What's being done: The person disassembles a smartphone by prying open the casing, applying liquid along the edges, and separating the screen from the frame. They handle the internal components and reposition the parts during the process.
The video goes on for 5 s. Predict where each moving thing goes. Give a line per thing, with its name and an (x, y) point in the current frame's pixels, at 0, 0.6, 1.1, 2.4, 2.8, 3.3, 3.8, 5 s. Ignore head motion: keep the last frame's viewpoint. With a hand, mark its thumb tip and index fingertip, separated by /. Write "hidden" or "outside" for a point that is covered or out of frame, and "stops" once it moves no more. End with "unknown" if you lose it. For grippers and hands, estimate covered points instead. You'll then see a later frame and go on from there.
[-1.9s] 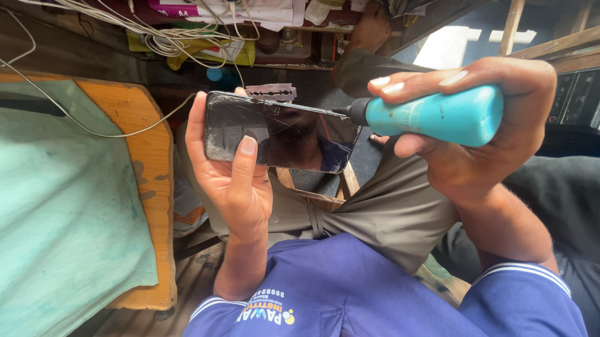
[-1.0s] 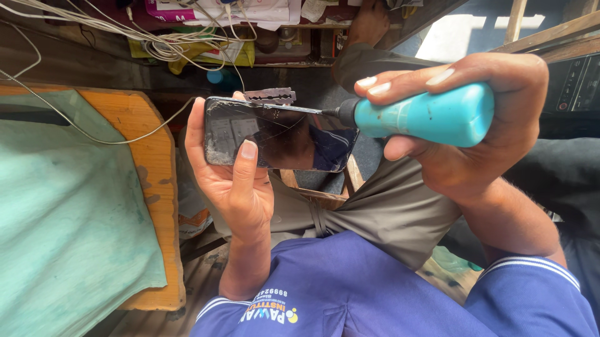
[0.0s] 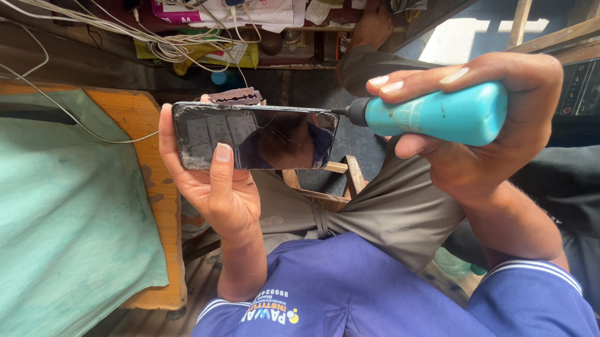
cracked black smartphone: (253, 137) (241, 137) (238, 134) (235, 126) (232, 124) (231, 121) (232, 123) (221, 108)
teal squeeze bottle with black nozzle: (432, 114) (433, 113) (435, 114) (427, 125) (425, 129) (423, 132) (434, 121) (428, 116)
double-edge razor blade: (235, 97) (215, 97) (210, 93) (202, 81) (197, 78) (194, 77) (197, 78) (177, 64)
left hand: (227, 149)/(166, 116) (213, 150)/(151, 120) (210, 147)/(147, 119) (206, 140)/(145, 114) (203, 138)/(141, 113) (203, 138)/(140, 113) (204, 138)/(140, 113) (195, 137)/(130, 115)
right hand: (403, 145)/(456, 88) (406, 144)/(459, 88) (407, 146)/(460, 89) (398, 157)/(458, 92) (395, 158)/(457, 93) (392, 161)/(455, 97) (403, 155)/(462, 95) (406, 150)/(453, 83)

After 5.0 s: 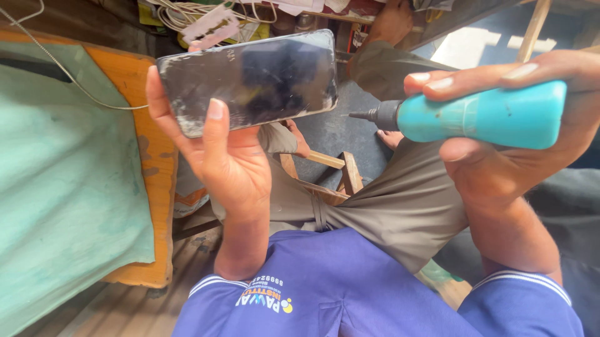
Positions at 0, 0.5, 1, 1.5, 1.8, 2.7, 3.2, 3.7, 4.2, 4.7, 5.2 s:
cracked black smartphone: (248, 82) (304, 94) (290, 72) (274, 58) (285, 68) (293, 73) (287, 73) (284, 74) (293, 75) (299, 78) (305, 80)
teal squeeze bottle with black nozzle: (474, 115) (483, 87) (488, 78) (423, 114) (422, 129) (420, 130) (434, 125) (440, 121) (447, 121) (451, 118) (460, 114)
double-edge razor blade: (211, 28) (282, 50) (250, 60) (231, 79) (239, 81) (247, 81) (238, 81) (234, 81) (240, 77) (246, 78) (250, 78)
left hand: (219, 108)/(152, 76) (248, 98)/(248, 66) (256, 110)/(255, 90) (290, 115)/(253, 71) (295, 118)/(264, 82) (302, 120)/(271, 84) (296, 120)/(265, 83) (290, 121)/(263, 85) (290, 123)/(276, 91) (292, 126)/(279, 90) (293, 128)/(284, 92)
right hand: (447, 147)/(504, 84) (472, 116)/(513, 47) (477, 107)/(517, 36) (404, 151)/(447, 87) (402, 165)/(441, 105) (399, 165)/(440, 103) (413, 160)/(459, 99) (416, 155)/(461, 96) (423, 152)/(466, 92) (428, 148)/(470, 85) (442, 147)/(486, 76)

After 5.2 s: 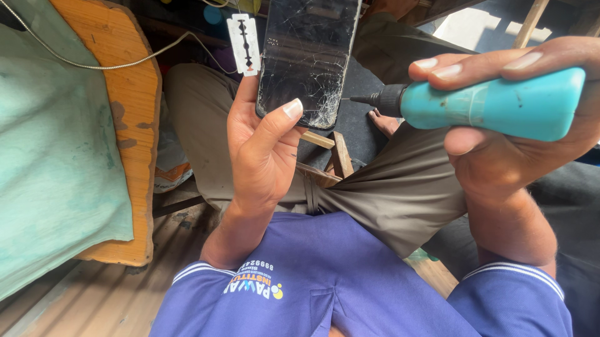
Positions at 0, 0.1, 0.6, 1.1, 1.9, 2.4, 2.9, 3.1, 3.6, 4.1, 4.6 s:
cracked black smartphone: (307, 52) (310, 53) (311, 55) (316, 56) (327, 61) (331, 63) (334, 65) (335, 67) (339, 69) (342, 72) (345, 74)
teal squeeze bottle with black nozzle: (484, 104) (485, 103) (486, 108) (493, 105) (517, 95) (529, 88) (531, 97) (537, 90) (548, 78) (557, 70) (563, 64)
double-edge razor blade: (245, 44) (246, 44) (248, 43) (251, 43) (258, 48) (260, 51) (261, 54) (262, 54) (264, 56) (266, 59) (267, 63)
left hand: (291, 107)/(282, 64) (291, 109)/(282, 65) (290, 111)/(279, 69) (289, 112)/(283, 70) (286, 121)/(282, 78) (285, 126)/(282, 79) (287, 129)/(284, 82) (286, 130)/(285, 84) (286, 133)/(283, 86) (287, 136)/(285, 90) (289, 137)/(292, 93)
right hand: (459, 140)/(519, 62) (459, 140)/(518, 62) (457, 146)/(514, 70) (466, 148)/(522, 66) (493, 134)/(546, 61) (516, 124)/(560, 55) (519, 132)/(564, 60) (528, 130)/(570, 54) (545, 116)/(567, 45) (562, 102)/(556, 42) (578, 91)/(548, 41)

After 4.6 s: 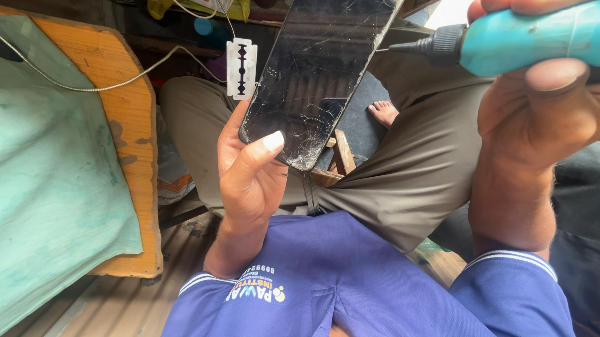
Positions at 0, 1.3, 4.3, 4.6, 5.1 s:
cracked black smartphone: (321, 72) (324, 78) (295, 136) (300, 147) (317, 145)
teal squeeze bottle with black nozzle: (540, 41) (554, 23) hidden hidden hidden
double-edge razor blade: (241, 69) (244, 74) (304, 98) (329, 126) (351, 123)
left hand: (272, 142)/(270, 97) (274, 147)/(276, 101) (257, 116)/(261, 109) (286, 123)/(280, 108) (301, 128)/(286, 107)
right hand: (557, 68)/(523, 18) (576, 49)/(562, 46) outside (341, 136)/(339, 105) (351, 134)/(350, 119)

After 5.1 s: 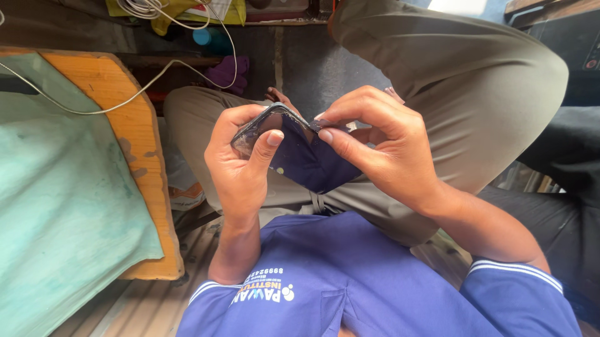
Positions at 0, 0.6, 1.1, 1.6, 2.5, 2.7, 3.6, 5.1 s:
cracked black smartphone: (298, 148) (293, 149) (292, 154) (294, 163) (286, 156) (286, 155) (252, 145) (252, 117)
double-edge razor blade: (326, 124) (318, 124) (313, 130) (311, 139) (313, 139) (314, 140) (310, 162) hidden
left hand: (279, 133)/(264, 114) (260, 125)/(255, 130) (257, 124)/(257, 133) (257, 123)/(255, 123) (252, 120)/(254, 123) (251, 119)/(257, 122) (187, 105)/(203, 110) (267, 113)/(195, 80)
right hand: (329, 135)/(325, 121) (319, 131)/(320, 122) (319, 134)/(317, 126) (319, 143)/(316, 137) (320, 145)/(321, 138) (322, 148)/(322, 141) (318, 167)/(315, 160) (308, 149)/(307, 139)

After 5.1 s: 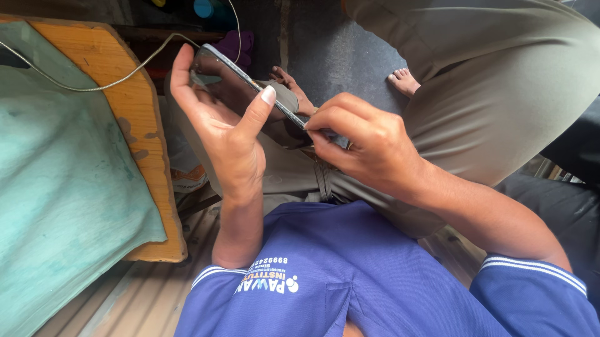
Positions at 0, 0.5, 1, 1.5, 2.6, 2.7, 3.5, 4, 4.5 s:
cracked black smartphone: (255, 100) (243, 100) (237, 102) (248, 101) (242, 102) (242, 101) (260, 101) (247, 108) (259, 102)
left hand: (271, 97)/(193, 57) (268, 97)/(171, 66) (270, 98)/(160, 77) (274, 104)/(169, 62) (274, 100)/(168, 71) (274, 100)/(171, 68) (294, 113)/(185, 58) (287, 109)/(162, 74) (294, 110)/(176, 58)
right hand: (314, 136)/(313, 126) (315, 127)/(315, 120) (314, 123)/(312, 116) (319, 130)/(313, 122) (317, 123)/(318, 118) (316, 122)/(315, 117) (327, 127)/(322, 117) (322, 127)/(324, 120) (327, 128)/(326, 118)

